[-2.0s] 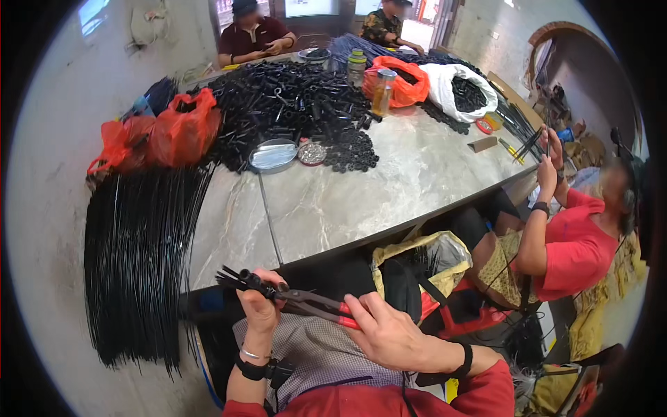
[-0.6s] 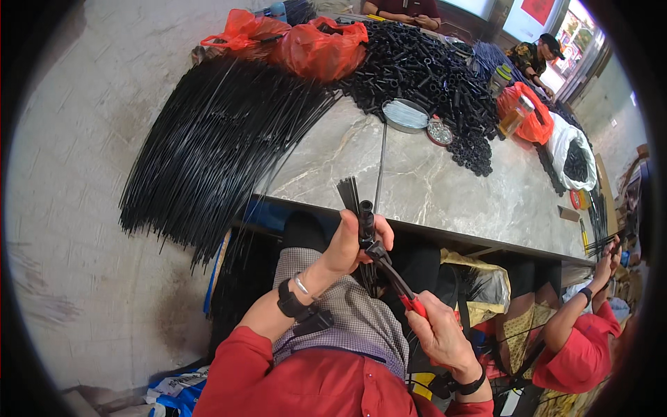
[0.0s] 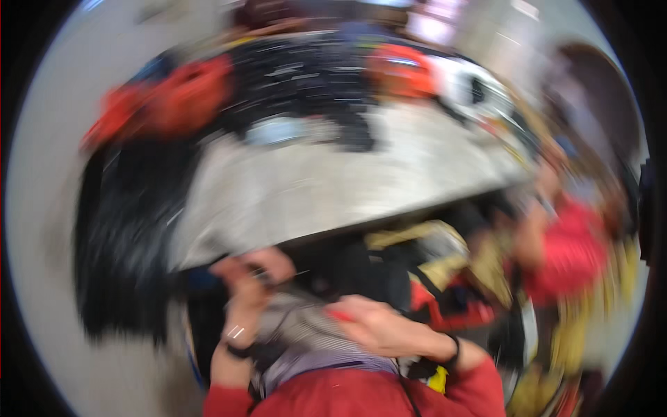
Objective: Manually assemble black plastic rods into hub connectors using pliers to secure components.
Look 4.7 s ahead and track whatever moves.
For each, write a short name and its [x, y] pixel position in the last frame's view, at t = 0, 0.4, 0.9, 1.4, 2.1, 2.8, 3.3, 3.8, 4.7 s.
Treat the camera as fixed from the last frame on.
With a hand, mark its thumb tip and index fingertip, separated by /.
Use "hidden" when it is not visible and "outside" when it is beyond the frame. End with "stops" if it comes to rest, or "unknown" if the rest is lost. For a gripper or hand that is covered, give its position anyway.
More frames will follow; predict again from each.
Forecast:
red-handled pliers: [318, 305] [304, 290] [334, 293] [329, 300] [335, 300] [343, 281] [340, 305] [327, 208] [329, 203]
black rod bundle with hub: [256, 274] [229, 242] [268, 251] [263, 255] [276, 243] [276, 241] [276, 239] [238, 235] [251, 274]
left hand: [212, 267]/[269, 278] [209, 237]/[253, 251] [237, 258]/[301, 258] [231, 268]/[306, 269] [249, 244]/[313, 261] unknown
right hand: [340, 325]/[329, 310] [335, 323]/[346, 302] [364, 327]/[358, 304] [360, 325]/[342, 331] [367, 315]/[340, 308] [365, 309]/[353, 288] [363, 320]/[360, 331] [347, 231]/[347, 209] [510, 357]/[491, 346]

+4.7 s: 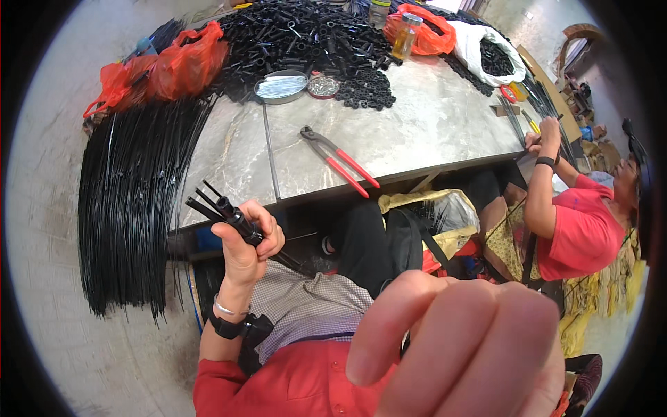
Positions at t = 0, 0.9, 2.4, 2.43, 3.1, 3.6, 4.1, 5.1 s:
black rod bundle with hub: [243, 226] [228, 216] [227, 193] [227, 192] [234, 222] [210, 221] [219, 224] [243, 234]
left hand: [209, 231]/[266, 230] [196, 219]/[249, 228] [208, 193]/[250, 205] [208, 194]/[249, 205] [206, 224]/[254, 226] [182, 215]/[224, 219] unknown
right hand: [516, 352]/[495, 334] [375, 107]/[371, 103] [326, 83]/[328, 83] [326, 82]/[328, 82] [356, 112]/[347, 113] [320, 147]/[312, 143] [321, 182]/[313, 179] [270, 235]/[264, 232]

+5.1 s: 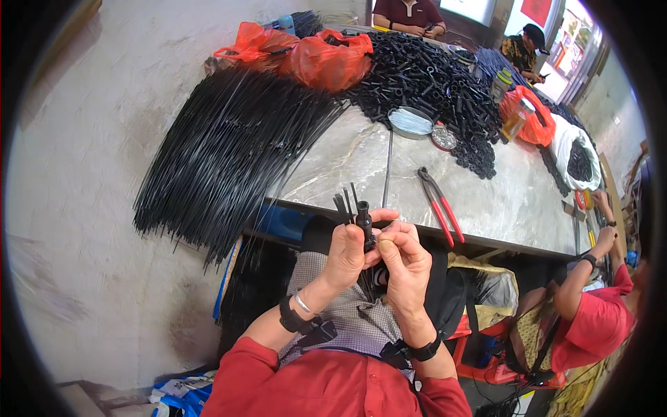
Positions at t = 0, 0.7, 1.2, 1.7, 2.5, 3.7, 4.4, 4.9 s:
red-handled pliers: [439, 203] [439, 203] [439, 203] [439, 203] [433, 197] [420, 304] stops
black rod bundle with hub: [364, 231] [370, 230] [381, 231] [376, 229] [349, 204] [391, 250] stops
left hand: [350, 230]/[391, 216] [359, 227]/[398, 218] [376, 233]/[403, 220] [367, 228]/[406, 225] [335, 180]/[359, 210] [376, 236]/[407, 258] [381, 242]/[409, 264] [381, 236]/[408, 261]
right hand: [381, 243]/[377, 238] [385, 243]/[381, 237] [390, 244]/[392, 237] [388, 242]/[397, 231] [427, 217]/[428, 217] [440, 322]/[423, 331] [445, 327]/[419, 321] [440, 323]/[417, 317]

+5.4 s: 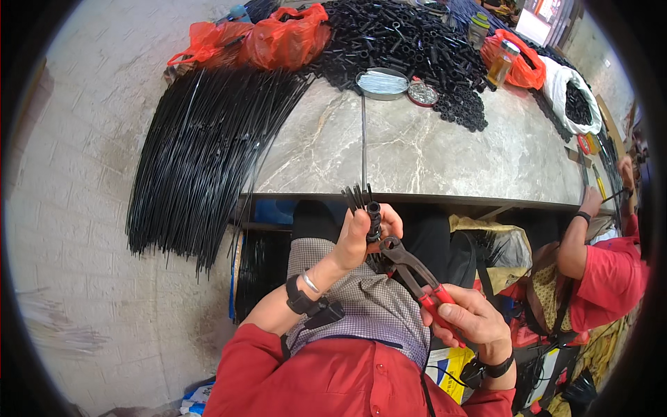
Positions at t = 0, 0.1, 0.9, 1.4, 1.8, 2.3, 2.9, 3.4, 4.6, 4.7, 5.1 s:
red-handled pliers: [419, 281] [419, 282] [405, 253] [431, 151] [442, 163] stops
black rod bundle with hub: [372, 226] [374, 230] [341, 211] [326, 232] [328, 235] [374, 276] [499, 234] [417, 301] [381, 226] [397, 243] [419, 268]
left hand: [347, 216]/[396, 233] [348, 220]/[394, 236] [314, 187]/[366, 189] [305, 195]/[317, 164] [149, 218]/[171, 201] [184, 248]/[195, 247] [324, 305]/[370, 290] [437, 266]/[465, 211] [397, 185]/[409, 169] [420, 204]/[434, 188] [445, 221]/[457, 204]
right hand: [444, 302]/[429, 314] [444, 303]/[429, 315] [416, 285]/[412, 277] [426, 164]/[432, 156] [439, 301]/[429, 290] [465, 264]/[445, 265] [565, 208]/[541, 216] [400, 284]/[392, 269] [387, 232]/[375, 228] [402, 236]/[390, 230] [414, 244]/[397, 230]

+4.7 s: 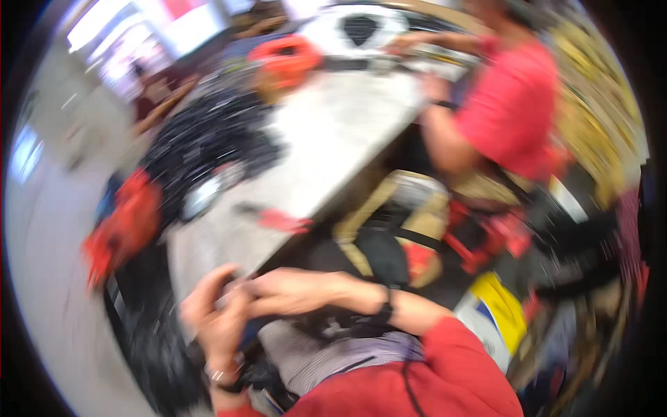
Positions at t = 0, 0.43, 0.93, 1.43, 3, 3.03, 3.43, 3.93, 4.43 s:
black rod bundle with hub: [250, 318] [268, 326] [269, 333] [227, 299] [259, 330] [257, 331] [254, 335] [223, 336] [252, 325]
left hand: [235, 286]/[231, 270] [243, 289]/[235, 274] [247, 295]/[238, 280] [211, 281]/[209, 268] [240, 299]/[229, 283] [239, 300]/[227, 283] [243, 305]/[226, 287] [229, 316]/[209, 301] [198, 312]/[195, 302]
right hand: [249, 312]/[254, 307] [256, 312]/[249, 308] [262, 312]/[262, 312] [238, 312]/[243, 312] [253, 311]/[257, 300] [254, 311]/[257, 300] [255, 313]/[256, 306] [343, 172]/[339, 172] [492, 119]/[487, 120]

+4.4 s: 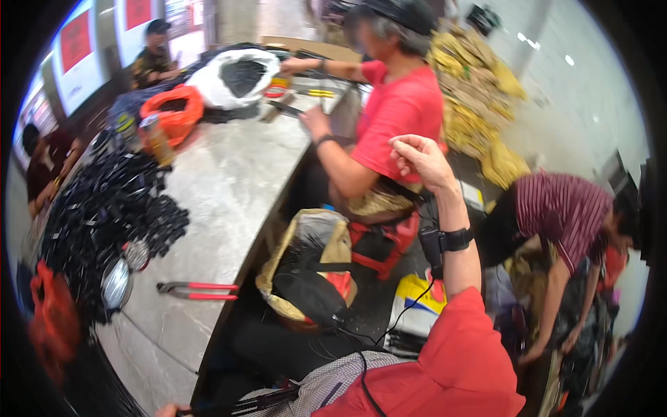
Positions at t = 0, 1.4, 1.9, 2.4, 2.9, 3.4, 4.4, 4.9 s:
black rod bundle with hub: [240, 404] [260, 392] [231, 413] outside outside outside outside outside
left hand: [180, 414]/[171, 404] [174, 412]/[158, 400] [208, 407]/[188, 401] [221, 411]/[195, 405] [217, 415]/[191, 410] [218, 416]/[191, 411] outside outside
right hand: [391, 143]/[385, 145] [193, 254]/[193, 253] [205, 244]/[214, 242] [208, 231]/[202, 229] [208, 244]/[205, 241] [202, 247]/[194, 241] [218, 240]/[213, 234] [214, 247]/[202, 241]

